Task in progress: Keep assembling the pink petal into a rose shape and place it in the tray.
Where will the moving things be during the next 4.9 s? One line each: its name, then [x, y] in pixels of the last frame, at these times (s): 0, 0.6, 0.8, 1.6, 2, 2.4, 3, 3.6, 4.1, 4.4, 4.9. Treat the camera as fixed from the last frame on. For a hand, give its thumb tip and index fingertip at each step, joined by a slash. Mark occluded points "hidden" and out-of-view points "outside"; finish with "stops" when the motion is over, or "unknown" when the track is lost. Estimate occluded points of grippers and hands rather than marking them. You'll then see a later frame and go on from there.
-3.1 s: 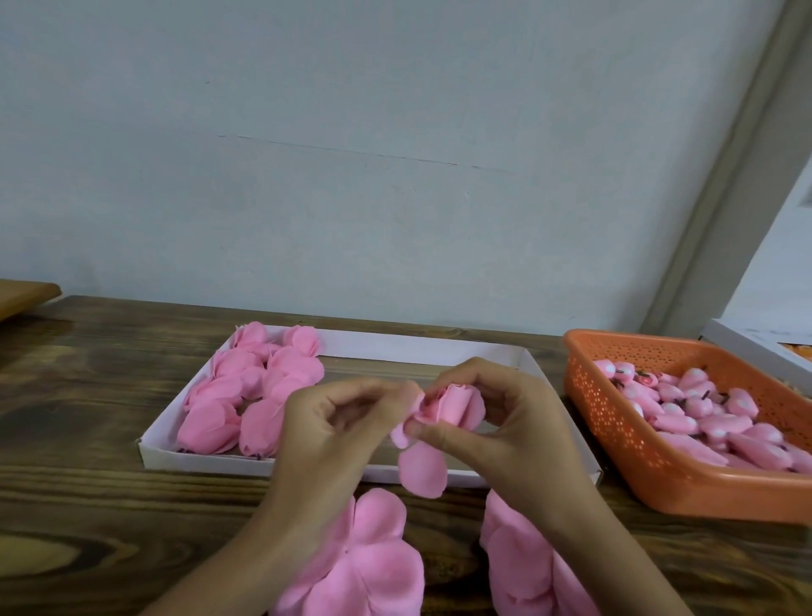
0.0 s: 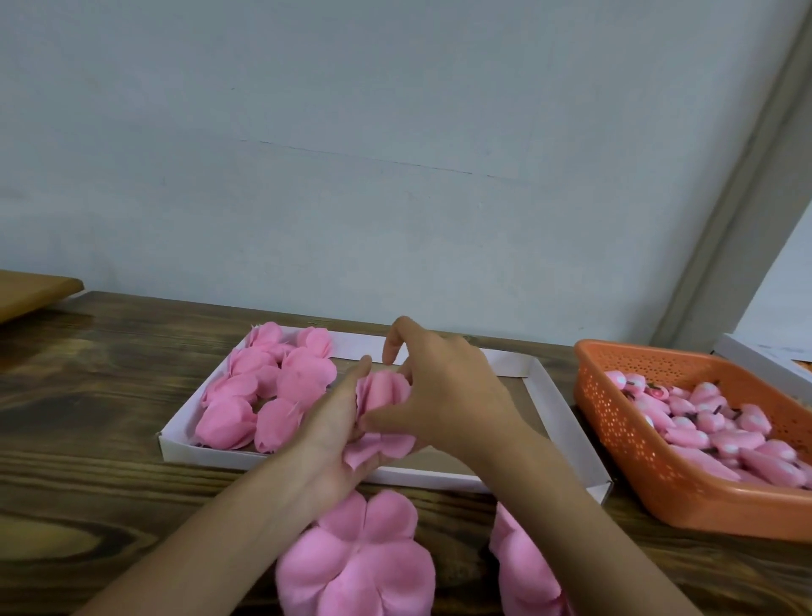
pink foam rose bud: [382, 404] [360, 393] [361, 391] [375, 378] [380, 376] [362, 383] [363, 384] [356, 374] [356, 360] [357, 364] [390, 388]
left hand: [369, 362]/[386, 380] [338, 341]/[373, 374] [346, 337]/[364, 375] [360, 323]/[420, 353] [415, 358]/[415, 368] [372, 336]/[374, 359] [368, 341]/[381, 343] [348, 331]/[367, 359] [396, 373]/[405, 362] [399, 367]/[407, 356] [428, 396]/[422, 404]
right hand: [356, 423]/[385, 360] [341, 460]/[351, 415] [346, 439]/[353, 409] [376, 372]/[392, 381] [383, 376]/[396, 378] [380, 396]/[417, 388] [388, 377]/[410, 374] [363, 391]/[363, 387] [406, 358]/[387, 339] [434, 350]/[396, 338] [403, 425]/[378, 358]

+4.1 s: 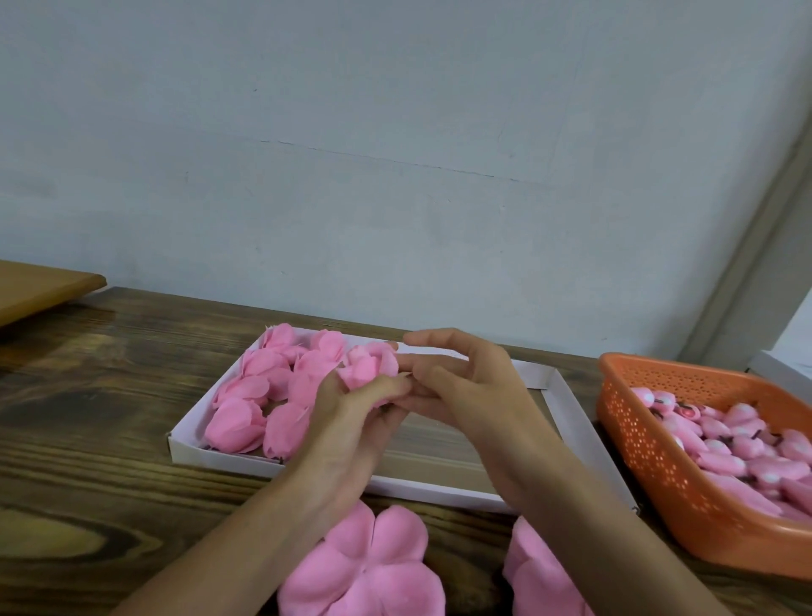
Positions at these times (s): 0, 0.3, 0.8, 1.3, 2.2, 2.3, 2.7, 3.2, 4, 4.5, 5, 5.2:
pink foam rose bud: [369, 368] [369, 371] [403, 399] [402, 399] [400, 415] [402, 417] [408, 423] [406, 417] [405, 416] [412, 408] [391, 388] [388, 386]
left hand: [410, 383]/[420, 371] [413, 377]/[422, 366] [442, 410]/[436, 418] [451, 396]/[452, 405] [412, 352]/[436, 403] [423, 362]/[442, 400] [427, 366]/[457, 400] [408, 352]/[450, 395] [406, 347]/[453, 412] [466, 433]/[472, 431] [447, 414]/[429, 373] [429, 406]/[417, 380]
right hand: [420, 368]/[401, 347] [450, 361]/[411, 347] [416, 439]/[391, 367] [409, 434]/[390, 383] [404, 413]/[407, 399] [411, 402]/[417, 399] [416, 417]/[413, 409] [417, 419]/[410, 388] [411, 412]/[415, 403] [439, 406]/[444, 377] [386, 410]/[406, 407] [375, 414]/[387, 401]

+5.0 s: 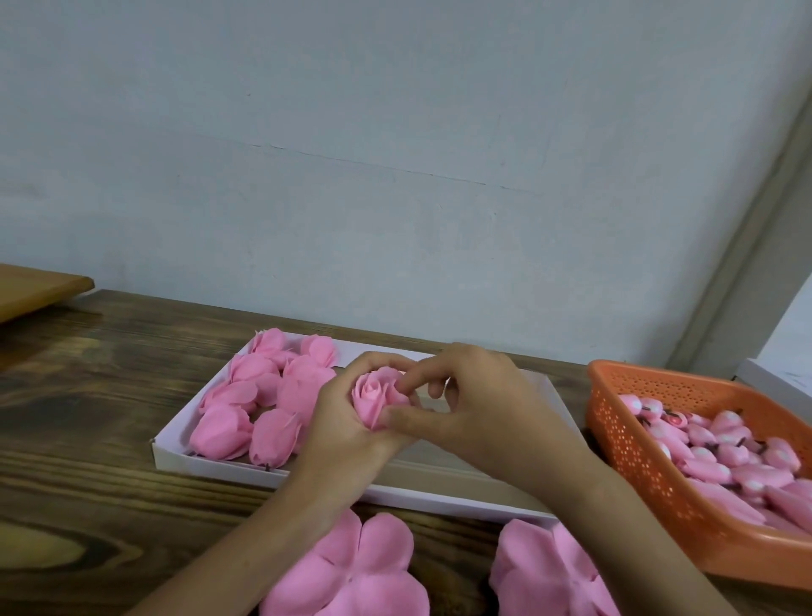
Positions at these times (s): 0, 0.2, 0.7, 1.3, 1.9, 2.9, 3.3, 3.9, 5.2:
pink foam rose bud: [378, 395] [376, 393] [358, 396] [342, 400] [342, 401] [330, 387] [332, 383] [344, 399] [336, 386]
left hand: [433, 422]/[417, 380] [416, 413]/[404, 387] [417, 409]/[405, 403] [389, 362]/[387, 361] [396, 364]/[399, 394] [382, 347]/[387, 392] [383, 342]/[391, 382] [387, 354]/[387, 405] [377, 348]/[384, 397]
right hand: [372, 417]/[392, 414] [361, 421]/[374, 408] [375, 396]/[367, 394] [340, 420]/[349, 380] [355, 408]/[348, 401] [347, 407]/[348, 419] [343, 406]/[339, 410] [357, 398]/[348, 410] [339, 410]/[337, 412]

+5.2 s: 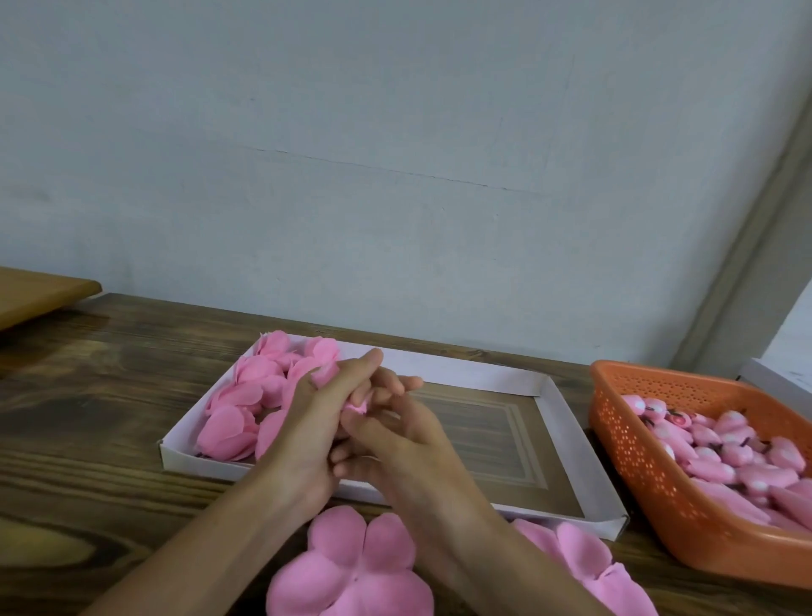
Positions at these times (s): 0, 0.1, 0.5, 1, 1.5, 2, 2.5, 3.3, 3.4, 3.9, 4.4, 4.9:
pink five-lobed petal sheet: [355, 574] [355, 574] [355, 574] [355, 574] [355, 574] [352, 557] [398, 436] [379, 425] [378, 425] [378, 420] [373, 411] [373, 409]
left hand: [381, 350]/[388, 398] [388, 353]/[384, 405] [386, 351]/[377, 407] [364, 343]/[345, 387] [372, 355]/[347, 396] [367, 356]/[344, 395] [352, 340]/[350, 371] [379, 350]/[401, 358] [374, 350]/[403, 353] [380, 351]/[396, 371] [371, 339]/[380, 345] [379, 347]/[372, 366]
right hand: [343, 411]/[342, 413] [353, 400]/[343, 419] [356, 397]/[343, 420] [354, 547]/[362, 526] [335, 539]/[324, 506] [339, 523]/[340, 518] [393, 407]/[393, 409] [390, 395]/[378, 403] [388, 393]/[376, 404] [384, 390]/[370, 396] [380, 388]/[377, 396] [376, 387]/[376, 400]

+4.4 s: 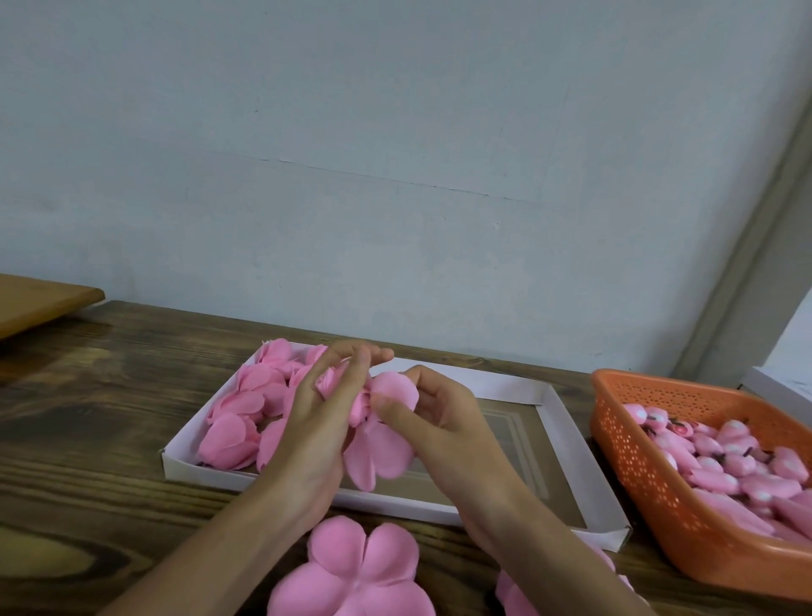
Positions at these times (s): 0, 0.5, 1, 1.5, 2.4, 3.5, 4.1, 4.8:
pink foam rose bud: [339, 389] [334, 388] [335, 385] [342, 388] [351, 390] [378, 384] [409, 362] [387, 376]
pink five-lobed petal sheet: [376, 422] [375, 420] [374, 418] [385, 421] [391, 421] [386, 430] [387, 401] [386, 421]
left hand: [373, 349]/[382, 355] [381, 357]/[374, 375] [386, 355]/[392, 372] [365, 342]/[390, 360] [377, 352]/[397, 372] [369, 342]/[398, 346] [377, 365]/[386, 359] [367, 359]/[382, 357]
right hand: [382, 398]/[379, 406] [378, 397]/[378, 409] [378, 394]/[369, 396] [394, 392]/[400, 400] [402, 382]/[402, 390] [375, 409]/[377, 377] [403, 382]/[407, 362] [382, 395]/[393, 375]

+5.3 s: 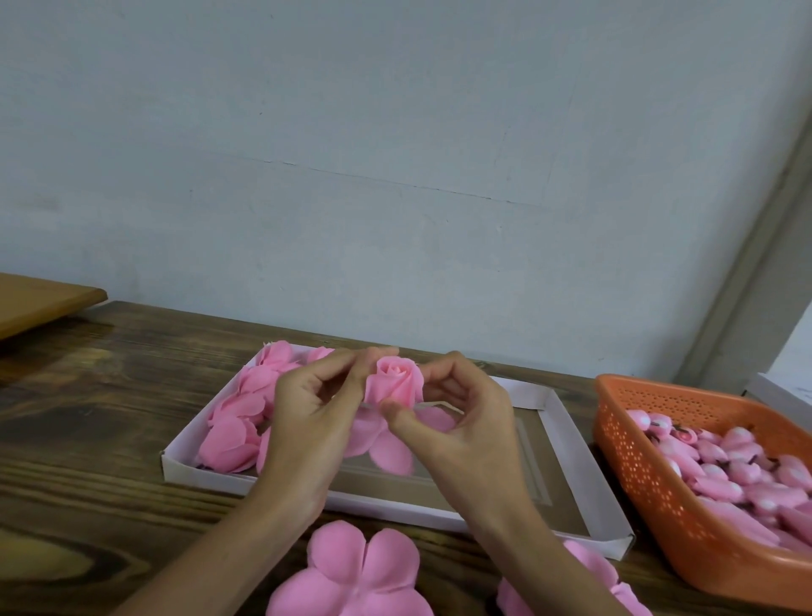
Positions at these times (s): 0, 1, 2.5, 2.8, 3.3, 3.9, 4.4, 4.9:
pink foam rose bud: [395, 384] [411, 374] [460, 351] [440, 365] [427, 370] [381, 408] [340, 429] [309, 407]
pink five-lobed petal sheet: [388, 428] [392, 405] [432, 391] [417, 397] [418, 405] [388, 448] [350, 461] [343, 441]
left hand: [374, 359]/[392, 353] [361, 368]/[370, 374] [414, 399]/[414, 386] [388, 373]/[390, 378] [360, 368]/[400, 365] [356, 367]/[407, 379] [325, 361]/[368, 395] [262, 349]/[329, 374]
right hand: [387, 407]/[402, 393] [402, 394]/[409, 366] [447, 355]/[462, 354] [426, 376]/[446, 367] [415, 379]/[432, 367] [369, 426]/[383, 407] [334, 453]/[371, 413] [342, 459]/[363, 476]

